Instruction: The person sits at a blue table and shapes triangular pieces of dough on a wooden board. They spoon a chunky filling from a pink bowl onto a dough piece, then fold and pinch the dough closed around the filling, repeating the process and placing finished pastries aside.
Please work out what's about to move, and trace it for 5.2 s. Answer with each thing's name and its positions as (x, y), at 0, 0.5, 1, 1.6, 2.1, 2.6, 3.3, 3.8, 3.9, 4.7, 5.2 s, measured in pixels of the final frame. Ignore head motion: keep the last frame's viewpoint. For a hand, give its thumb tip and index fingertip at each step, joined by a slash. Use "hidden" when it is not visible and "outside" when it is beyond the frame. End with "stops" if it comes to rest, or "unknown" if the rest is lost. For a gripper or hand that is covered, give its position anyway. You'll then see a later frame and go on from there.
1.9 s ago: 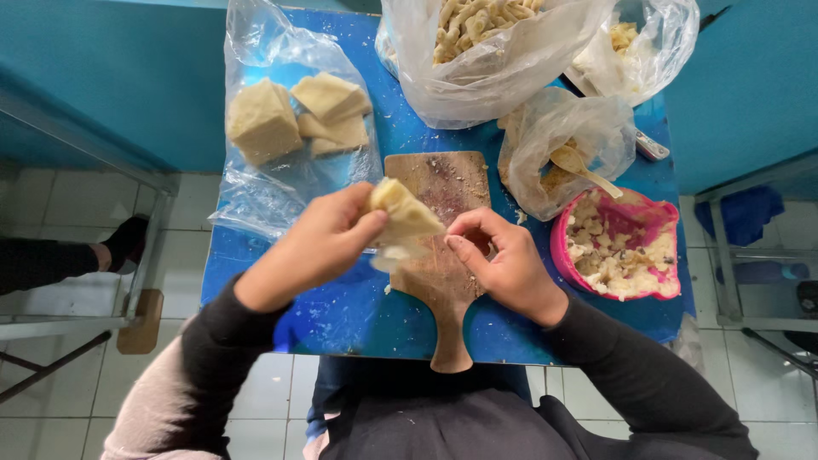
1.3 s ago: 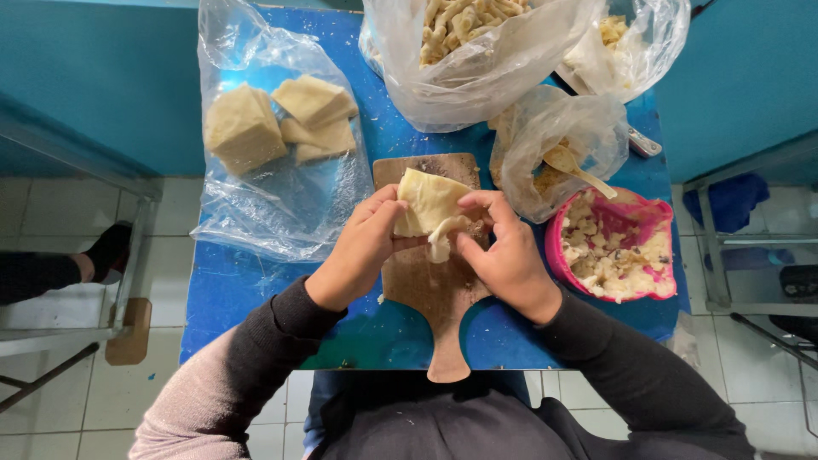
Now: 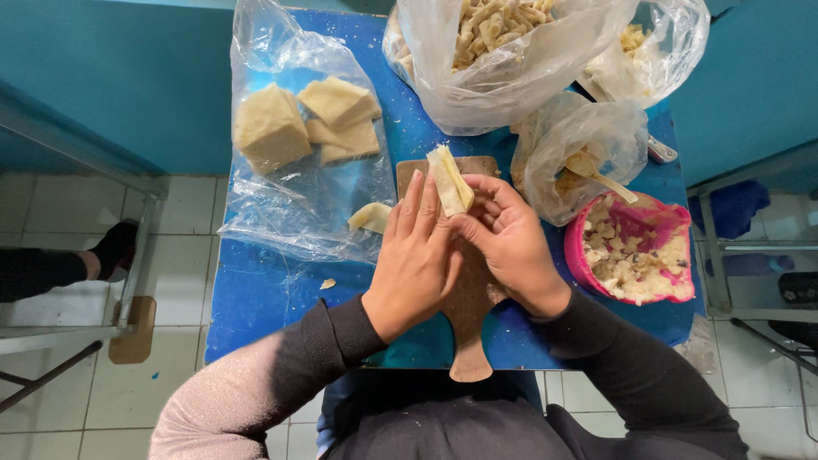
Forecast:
stack of triangular dough wrappers: (450, 181) (472, 253) (468, 267) (467, 266) (467, 269) (472, 272) (465, 269) (469, 269) stops
left hand: (457, 248)/(458, 208) (459, 228)/(459, 213) (449, 261)/(450, 245) (449, 260)/(446, 242) (452, 261)/(453, 240) (460, 265)/(459, 244) (444, 261)/(444, 239) (446, 262)/(445, 241) stops
right hand: (456, 219)/(460, 181) (487, 248)/(469, 231) (503, 252)/(502, 221) (642, 246)/(606, 222) (639, 235)/(614, 220) (654, 243)/(639, 231) (512, 279)/(460, 244) (517, 264)/(476, 229) (511, 289)/(465, 255) (486, 292)/(455, 259) (556, 273)/(522, 254)

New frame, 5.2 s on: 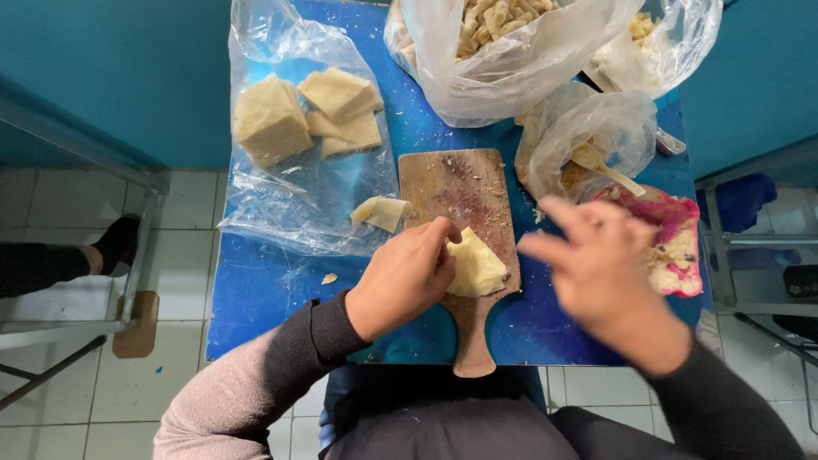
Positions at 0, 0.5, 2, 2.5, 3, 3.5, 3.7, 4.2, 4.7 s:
cream plastic spoon: (605, 167) (607, 162) (610, 199) (506, 265) (491, 265) (521, 252) (625, 186) (608, 169) (608, 169)
left hand: (448, 259)/(451, 238) (481, 263)/(476, 245) (450, 260)/(455, 229) (441, 255)/(442, 224) (439, 258)/(438, 230) (442, 261)/(446, 225) (441, 257)/(449, 225) (456, 266)/(458, 226) (456, 268)/(466, 234)
right hand: (559, 268)/(526, 249) (627, 174)/(632, 169) (666, 208)/(651, 205) (555, 268)/(545, 260) (545, 301)/(527, 273) (573, 259)/(564, 248) (683, 214)/(677, 208) (531, 258)/(543, 251) (495, 287)/(506, 283)

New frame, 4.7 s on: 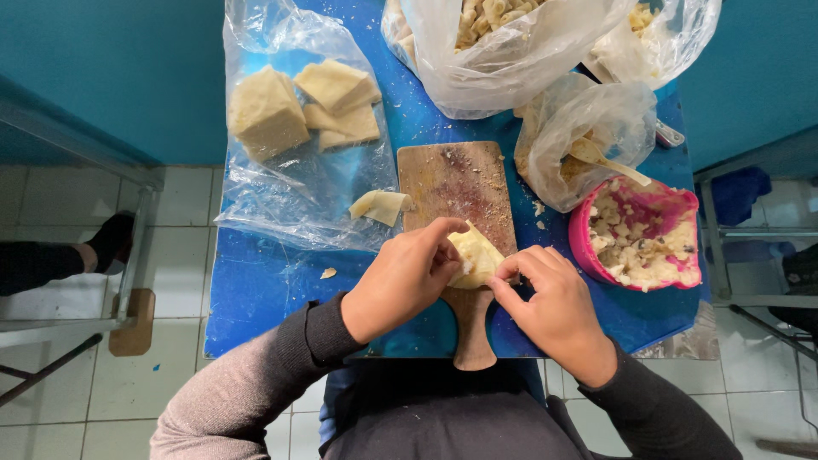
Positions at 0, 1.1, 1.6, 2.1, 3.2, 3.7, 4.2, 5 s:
stack of triangular dough wrappers: (473, 259) (467, 259) (464, 266) (461, 269) (459, 274) (461, 268) (475, 258) (476, 254)
filled dough wrapper: (474, 254) (473, 248) (473, 252) (468, 242) (466, 245) (469, 234) (494, 225) hidden
left hand: (455, 262)/(464, 228) (453, 295)/(458, 269) (454, 262)/(457, 251) (450, 259)/(454, 257) (439, 268)/(446, 257) (448, 253)/(458, 242) (454, 248)/(448, 229) (459, 245)/(442, 241)
right hand: (494, 282)/(504, 277) (479, 276)/(482, 271) (480, 266)/(488, 259) (475, 262)/(475, 258) (478, 265)/(475, 254) (482, 262)/(471, 239) (512, 225)/(507, 210) (672, 195)/(649, 198)

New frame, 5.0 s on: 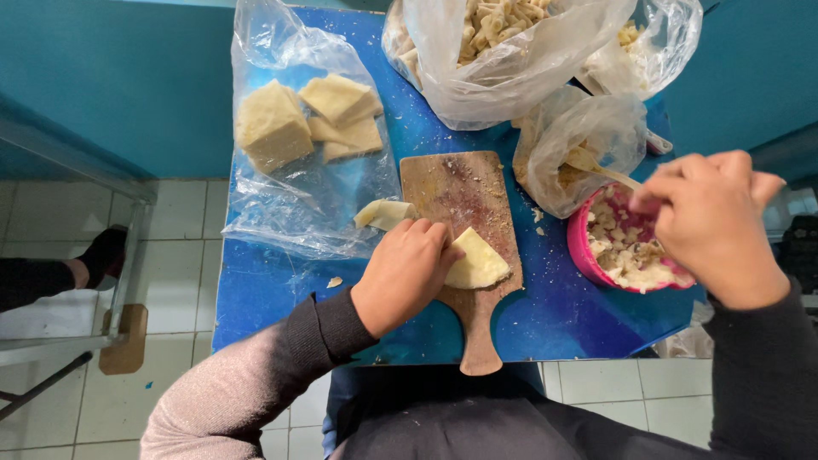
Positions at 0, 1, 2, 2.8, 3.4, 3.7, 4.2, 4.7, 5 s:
stack of triangular dough wrappers: (474, 262) (469, 262) (470, 265) (466, 267) (468, 268) (466, 269) (467, 261) (457, 248) (457, 243)
left hand: (458, 253)/(441, 250) (452, 260)/(438, 250) (452, 263)/(435, 251) (449, 267)/(442, 250) (449, 266)/(442, 252) (450, 267)/(440, 250) (443, 264)/(432, 251) (430, 267)/(431, 253) (428, 261)/(428, 245)
right hand: (661, 202)/(639, 205) (660, 281)/(641, 274) (666, 251)/(647, 234) (517, 275)/(463, 252) (516, 250)/(472, 224) (513, 251)/(467, 225) (505, 247)/(466, 218) (493, 233)/(453, 206) (506, 240)/(480, 200)

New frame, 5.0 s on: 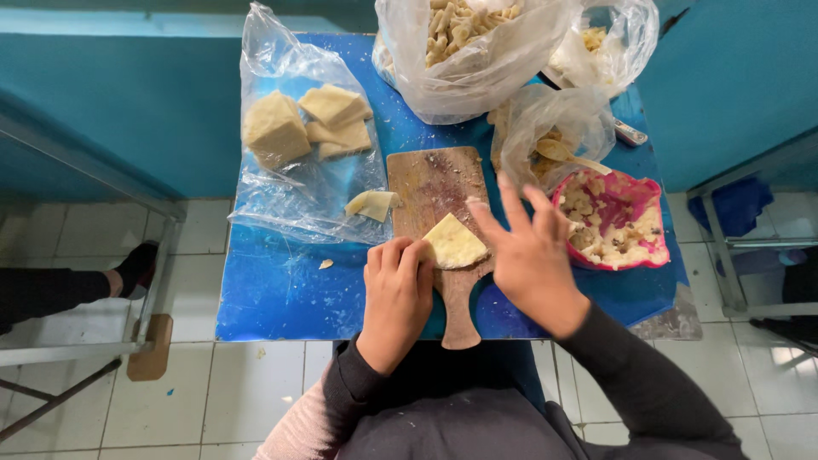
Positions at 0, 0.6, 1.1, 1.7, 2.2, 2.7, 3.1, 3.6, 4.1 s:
left hand: (428, 262)/(427, 247) (425, 266)/(423, 245) (429, 268)/(426, 246) (437, 271)/(432, 249) (440, 271)/(435, 252) (440, 275)/(437, 257) (437, 273)/(434, 254) stops
right hand: (504, 242)/(475, 204) (603, 314)/(606, 263) (591, 296)/(573, 268) (497, 266)/(476, 235) (501, 268)/(479, 260) (503, 269)/(479, 241) (486, 302)/(471, 271) (451, 311)/(448, 260) (491, 288)/(492, 250)

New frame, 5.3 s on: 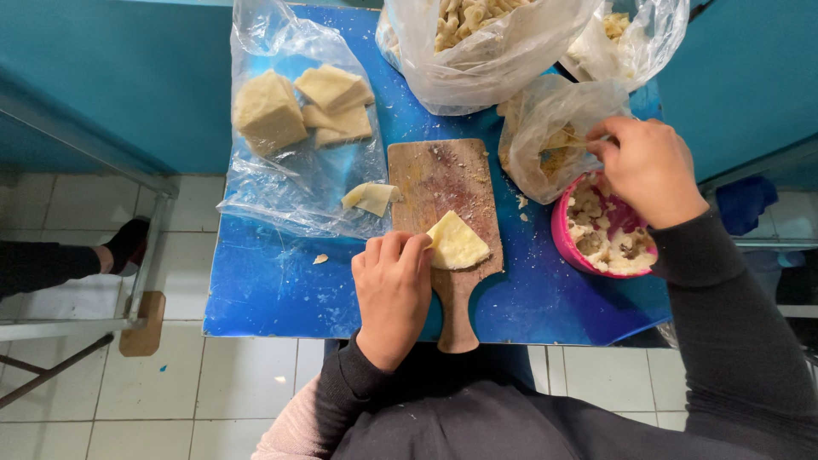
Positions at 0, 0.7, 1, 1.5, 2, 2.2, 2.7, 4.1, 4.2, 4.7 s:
cream plastic spoon: (585, 144) (595, 153) (542, 189) (476, 231) (477, 235) (469, 241) (616, 153) (587, 130) stops
left hand: (429, 252)/(427, 238) (430, 250)/(427, 238) (425, 246)/(426, 235) (426, 245)/(425, 240) (428, 247)/(426, 241) (428, 247)/(426, 241) (436, 247)/(436, 237) (440, 251)/(445, 231) (443, 255)/(448, 242) (450, 254)/(449, 226)
right hand: (598, 142)/(595, 139) (642, 152)/(632, 152) (596, 195)/(583, 192) (528, 257)/(510, 237) (534, 262)/(509, 242) (523, 270)/(498, 249) (667, 187)/(658, 182) (480, 251)/(481, 232) (478, 249)/(480, 227) (486, 243)/(479, 222)

